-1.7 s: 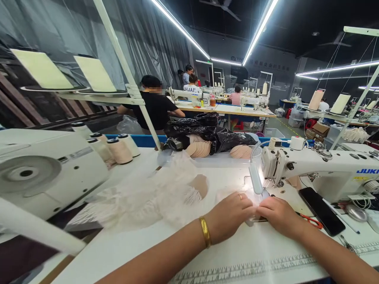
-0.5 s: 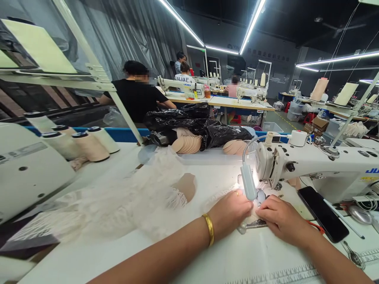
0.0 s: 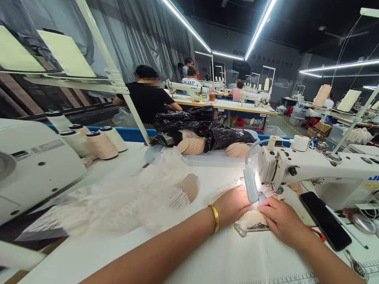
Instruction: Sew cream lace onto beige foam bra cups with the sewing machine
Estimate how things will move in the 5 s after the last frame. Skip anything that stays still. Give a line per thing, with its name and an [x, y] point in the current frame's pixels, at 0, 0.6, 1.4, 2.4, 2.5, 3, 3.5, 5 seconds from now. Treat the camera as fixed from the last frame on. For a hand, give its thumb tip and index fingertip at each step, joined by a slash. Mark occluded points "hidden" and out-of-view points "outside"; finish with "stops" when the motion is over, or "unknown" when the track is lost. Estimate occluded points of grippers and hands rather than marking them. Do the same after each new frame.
lace-covered beige bra cup: [252, 214] [252, 212] [232, 252] [250, 247] [251, 247] [261, 251] [259, 231] [255, 230]
left hand: [254, 204]/[251, 210] [260, 196]/[258, 202] [238, 247]/[241, 230] [239, 229]/[247, 225] [244, 230]/[251, 224] outside/[258, 282] [231, 239]/[238, 239] [240, 228]/[248, 226]
right hand: [268, 214]/[257, 215] [268, 212]/[258, 213] [246, 272]/[242, 242] [260, 248]/[269, 215] [260, 248]/[270, 215] [267, 229]/[260, 234] [269, 213]/[259, 217] [273, 213]/[268, 225]

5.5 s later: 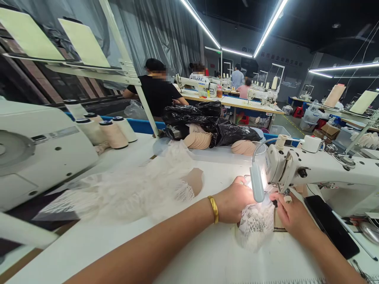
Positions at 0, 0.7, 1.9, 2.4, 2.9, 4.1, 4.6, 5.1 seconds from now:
lace-covered beige bra cup: [258, 219] [258, 213] [262, 208] [263, 210] [263, 209] [262, 210] [256, 207] [255, 207]
right hand: [281, 203]/[270, 199] [269, 214]/[264, 219] [270, 211]/[261, 201] [276, 207]/[269, 204] [277, 204]/[273, 202] [277, 204]/[273, 203] [271, 217]/[266, 222] [270, 211]/[263, 212]

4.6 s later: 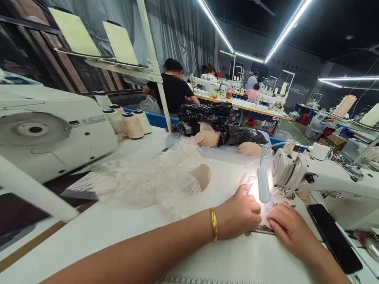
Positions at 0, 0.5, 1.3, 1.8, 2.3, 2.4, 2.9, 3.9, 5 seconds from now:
lace-covered beige bra cup: [261, 207] [259, 207] [250, 179] stops
beige foam bra cup: [201, 176] [201, 176] [201, 176] [201, 176] [204, 177] [204, 177] [239, 218] [244, 215] [258, 218]
cream lace piece: hidden hidden [196, 225] [226, 260] [222, 241] [223, 242] [226, 248] [240, 231] [256, 228]
left hand: [253, 218]/[249, 223] [257, 207]/[251, 211] outside/[228, 258] [221, 221]/[212, 222] [201, 186]/[201, 188] [198, 185]/[196, 191] [234, 208]/[225, 221] [235, 226]/[227, 227] [251, 217]/[249, 224]
right hand: [273, 220]/[267, 225] [272, 214]/[265, 214] [264, 230]/[258, 231] [244, 231]/[245, 237] [249, 218]/[248, 225] [249, 218]/[248, 224] [254, 214]/[246, 218] [260, 223]/[251, 230] [276, 222]/[267, 229]

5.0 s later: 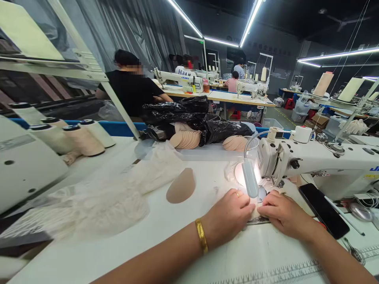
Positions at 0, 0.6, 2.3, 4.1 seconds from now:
beige foam bra cup: [254, 209] [255, 211] [240, 247] [256, 213]
cream lace piece: [252, 220] [252, 217] [237, 239] [256, 232]
left hand: [246, 211]/[245, 218] [249, 208]/[247, 214] [219, 215]/[227, 219] [241, 228]/[241, 234]
right hand: [270, 210]/[263, 218] [267, 209]/[255, 208] [256, 253]/[263, 219] [269, 204]/[259, 209]

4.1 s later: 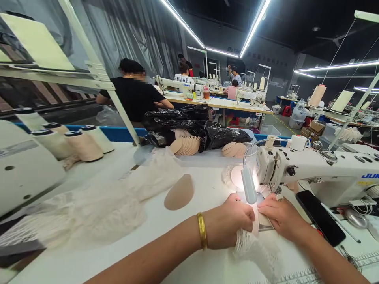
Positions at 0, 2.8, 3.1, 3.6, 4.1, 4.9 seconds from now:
beige foam bra cup: [255, 221] [258, 213] [253, 216] [255, 217] [258, 215] [261, 213]
cream lace piece: [255, 241] [258, 216] [253, 218] [255, 217] [258, 215] [261, 213]
left hand: [239, 237]/[239, 243] [248, 217]/[248, 220] [248, 220]/[255, 214] [238, 227]/[242, 225] [245, 214]/[243, 219] unknown
right hand: [267, 211]/[257, 217] [273, 204]/[264, 204] [268, 222]/[253, 214] [267, 211]/[256, 209] [270, 209]/[257, 206] [271, 204]/[264, 201]

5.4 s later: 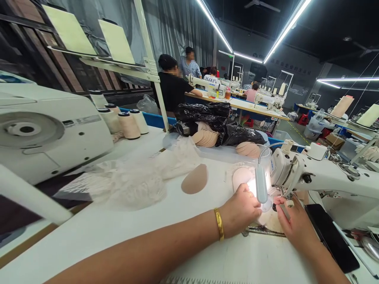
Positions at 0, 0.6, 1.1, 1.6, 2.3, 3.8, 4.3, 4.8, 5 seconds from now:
beige foam bra cup: [268, 215] [268, 216] [265, 217] [260, 214] [260, 212] hidden hidden hidden hidden
cream lace piece: [268, 215] [268, 216] [265, 217] [260, 214] [260, 212] hidden hidden hidden hidden
cream lace piece: [127, 187] [127, 187] [127, 187] [127, 187] [127, 187] [127, 187] [164, 165] outside [194, 272]
red-handled scissors: [321, 250] [321, 250] [321, 250] [321, 250] [321, 250] [321, 250] [321, 250] [321, 250] [307, 238]
left hand: [250, 213]/[249, 218] [247, 214]/[249, 219] [251, 220]/[251, 228] [252, 203]/[252, 210] [247, 211]/[245, 218] outside [170, 189]/[173, 189] outside [193, 255]/[202, 264]
right hand: [280, 207]/[274, 204] [279, 207]/[273, 205] [276, 222]/[268, 227] [275, 215]/[263, 212] [273, 213]/[264, 212] outside/[196, 280] unknown

